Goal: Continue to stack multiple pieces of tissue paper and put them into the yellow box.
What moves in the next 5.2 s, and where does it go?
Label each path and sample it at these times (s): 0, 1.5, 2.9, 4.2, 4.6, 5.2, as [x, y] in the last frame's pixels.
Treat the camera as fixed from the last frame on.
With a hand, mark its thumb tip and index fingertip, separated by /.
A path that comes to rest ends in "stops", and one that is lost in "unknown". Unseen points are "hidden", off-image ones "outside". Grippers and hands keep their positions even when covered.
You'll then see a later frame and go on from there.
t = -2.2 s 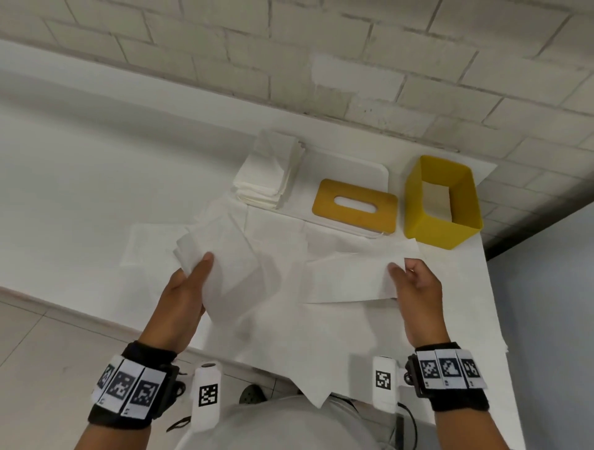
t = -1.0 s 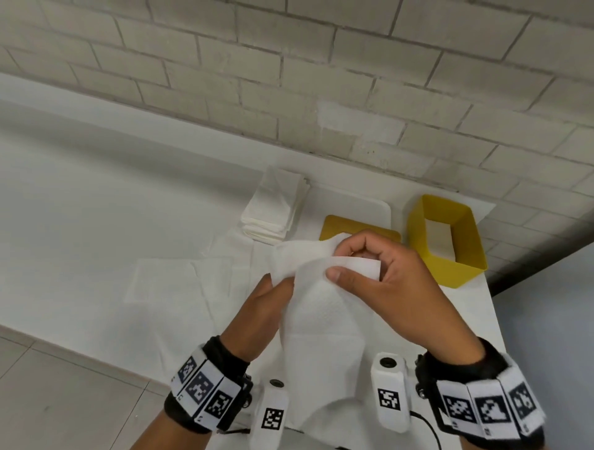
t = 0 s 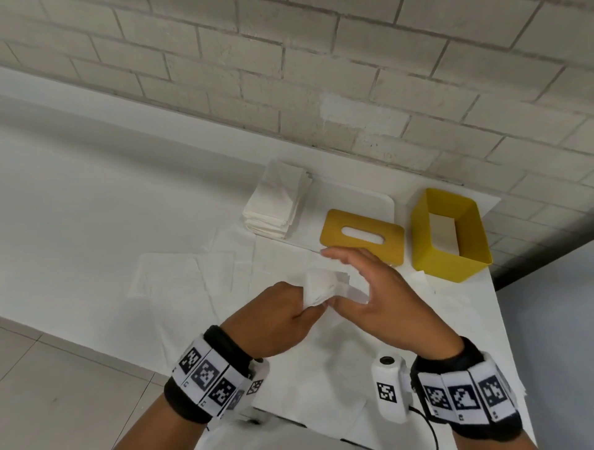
white tissue stack: [325, 288] [342, 302] [376, 320] [379, 282] [372, 291] [351, 278]
left hand: [326, 299]/[316, 324] [298, 303]/[297, 292] [347, 310]/[358, 300] [353, 289]/[354, 281] [354, 296]/[358, 287] [344, 286]/[348, 282]
right hand: [328, 299]/[320, 254] [391, 302]/[393, 296] [375, 327]/[376, 320] [395, 288]/[399, 274] [385, 298]/[385, 289] [376, 302]/[374, 287]

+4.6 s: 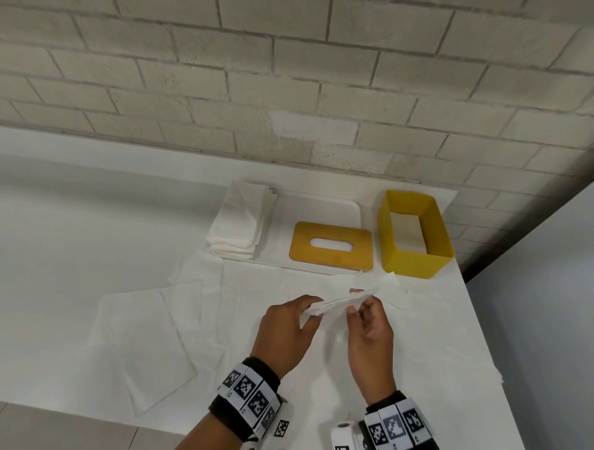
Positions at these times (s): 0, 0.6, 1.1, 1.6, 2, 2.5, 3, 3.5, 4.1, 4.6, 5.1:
white tissue stack: [339, 302] [316, 293] [387, 279] [428, 227] [419, 221] [416, 220] [407, 220] [406, 233] stops
white tissue stack: hidden hidden hidden hidden hidden hidden hidden [317, 357] [317, 357] [327, 338] [291, 320]
left hand: [321, 310]/[325, 300] [309, 303]/[315, 296] [210, 298]/[215, 288] [193, 329]/[199, 320] [184, 343]/[194, 335] [186, 342]/[197, 335] [200, 338]/[206, 332] [214, 350]/[223, 342] [266, 353]/[279, 343] [258, 334]/[265, 318] [291, 322]/[302, 306]
right hand: [352, 308]/[350, 299] [341, 314]/[339, 299] [414, 290]/[408, 273] [434, 246]/[437, 235] [417, 231]/[421, 221] [411, 227]/[413, 220] [415, 220]/[414, 219] [398, 328]/[396, 319] [323, 359]/[329, 324] [322, 319]/[327, 323] [277, 340]/[285, 301]

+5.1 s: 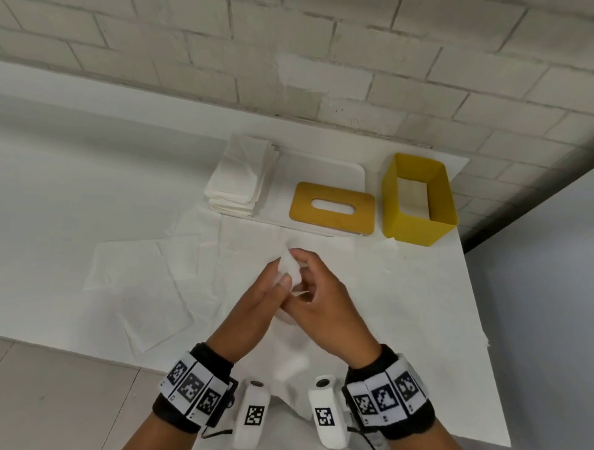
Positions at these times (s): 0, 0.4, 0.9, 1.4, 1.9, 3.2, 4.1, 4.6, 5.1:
white tissue stack: [290, 274] [263, 294] [244, 290] [236, 222] [297, 222] [308, 271] [312, 262] stops
white tissue sheet: [320, 249] [320, 249] [323, 251] [349, 262] [333, 266] [309, 286] hidden hidden hidden
left hand: [289, 274]/[302, 261] [246, 272]/[260, 273] [226, 269]/[241, 271] [227, 211]/[244, 215] [296, 223]/[312, 239] [304, 271]/[291, 287] [299, 228]/[316, 240] [302, 233]/[311, 240] [303, 245]/[320, 248]
right hand: [275, 291]/[284, 254] [331, 269]/[335, 256] [347, 246]/[348, 252] [387, 233]/[372, 235] [353, 209]/[349, 198] [330, 219]/[331, 226] [336, 218]/[331, 219] [338, 215]/[333, 217] [335, 222]/[331, 224]

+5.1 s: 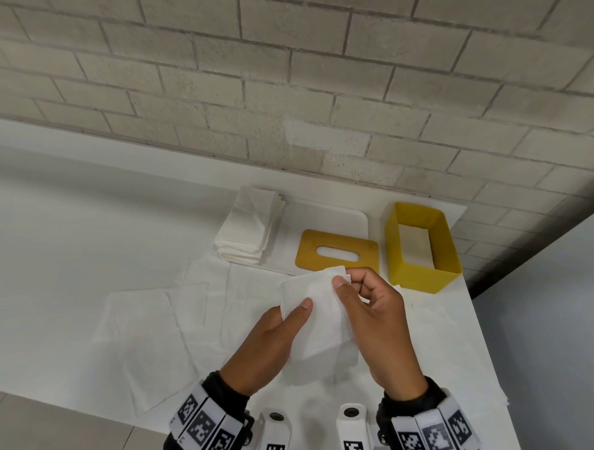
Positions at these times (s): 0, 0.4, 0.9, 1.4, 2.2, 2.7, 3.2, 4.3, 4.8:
white tissue stack: [320, 320] [293, 310] [229, 317] [235, 328] [246, 325] [289, 278] [300, 315] [179, 345] [193, 336]
white tissue sheet: hidden hidden [363, 378] [363, 376] [373, 355] [302, 348] hidden hidden hidden
left hand: [310, 303]/[326, 304] [278, 277]/[279, 282] [216, 302]/[226, 305] [223, 311]/[235, 319] [235, 313]/[250, 316] [293, 305]/[302, 305] [272, 289]/[288, 289] [164, 333]/[176, 331] [178, 329]/[192, 330]
right hand: [340, 279]/[336, 281] [354, 297]/[354, 292] [347, 359]/[369, 336] [370, 359]/[372, 363] [381, 336]/[383, 342] [327, 288]/[328, 282] [331, 279]/[344, 254] [320, 344]/[331, 327] [317, 329]/[332, 317]

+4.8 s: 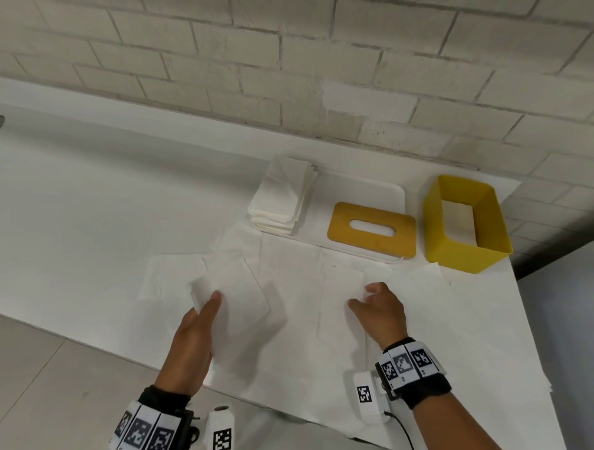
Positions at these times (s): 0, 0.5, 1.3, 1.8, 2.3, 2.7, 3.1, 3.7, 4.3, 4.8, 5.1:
white tissue stack: [232, 299] [248, 285] [290, 290] [327, 293] [325, 296] [345, 290] [347, 277] [353, 278] [355, 292] [388, 290] [391, 276]
white tissue sheet: [341, 306] [353, 304] [346, 272] [327, 293] hidden hidden hidden hidden hidden hidden hidden
left hand: [218, 292]/[230, 293] [234, 277]/[250, 275] [290, 263]/[306, 259] [285, 249]/[331, 250] [314, 272]/[323, 265] [333, 298]/[325, 312] [303, 277]/[304, 271] [315, 287]/[314, 276] [321, 293]/[323, 277] [366, 278]/[366, 276] [381, 271]/[388, 263]
right hand: [349, 301]/[365, 291] [368, 279]/[371, 294] [388, 269]/[392, 280] [350, 268]/[356, 283] [349, 273]/[351, 278] [335, 295]/[333, 285] [389, 269]/[392, 274] [392, 289]/[389, 283] [393, 304]/[392, 298] [406, 293]/[406, 288] [405, 279]/[401, 264]

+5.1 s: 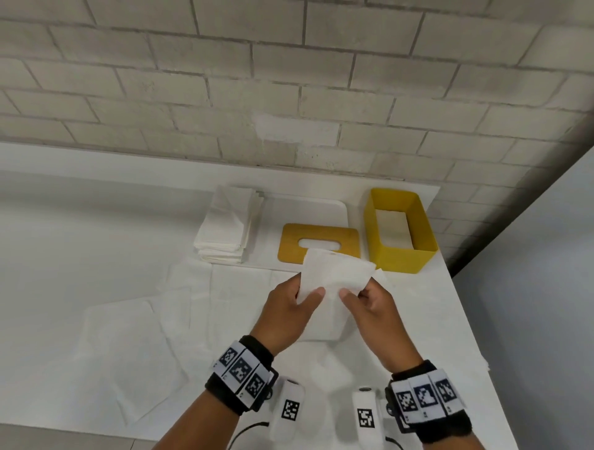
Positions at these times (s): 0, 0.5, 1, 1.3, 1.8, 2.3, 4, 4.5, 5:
white tissue stack: [331, 289] [335, 283] [338, 279] [330, 283] [309, 280] [401, 225] [399, 218] [393, 228] [393, 228]
left hand: [321, 286]/[327, 278] [321, 289]/[324, 273] [318, 286]/[326, 276] [317, 293]/[321, 285] [302, 283]/[306, 271] [231, 306]/[237, 300] [207, 338]/[208, 329] [247, 338]/[249, 329] [325, 356]/[324, 340]
right hand: [344, 290]/[338, 277] [342, 292]/[336, 277] [343, 290]/[336, 278] [342, 303]/[336, 300] [341, 302]/[338, 287] [413, 260]/[415, 253] [407, 229]/[409, 223] [366, 323]/[366, 315] [357, 329]/[384, 311]

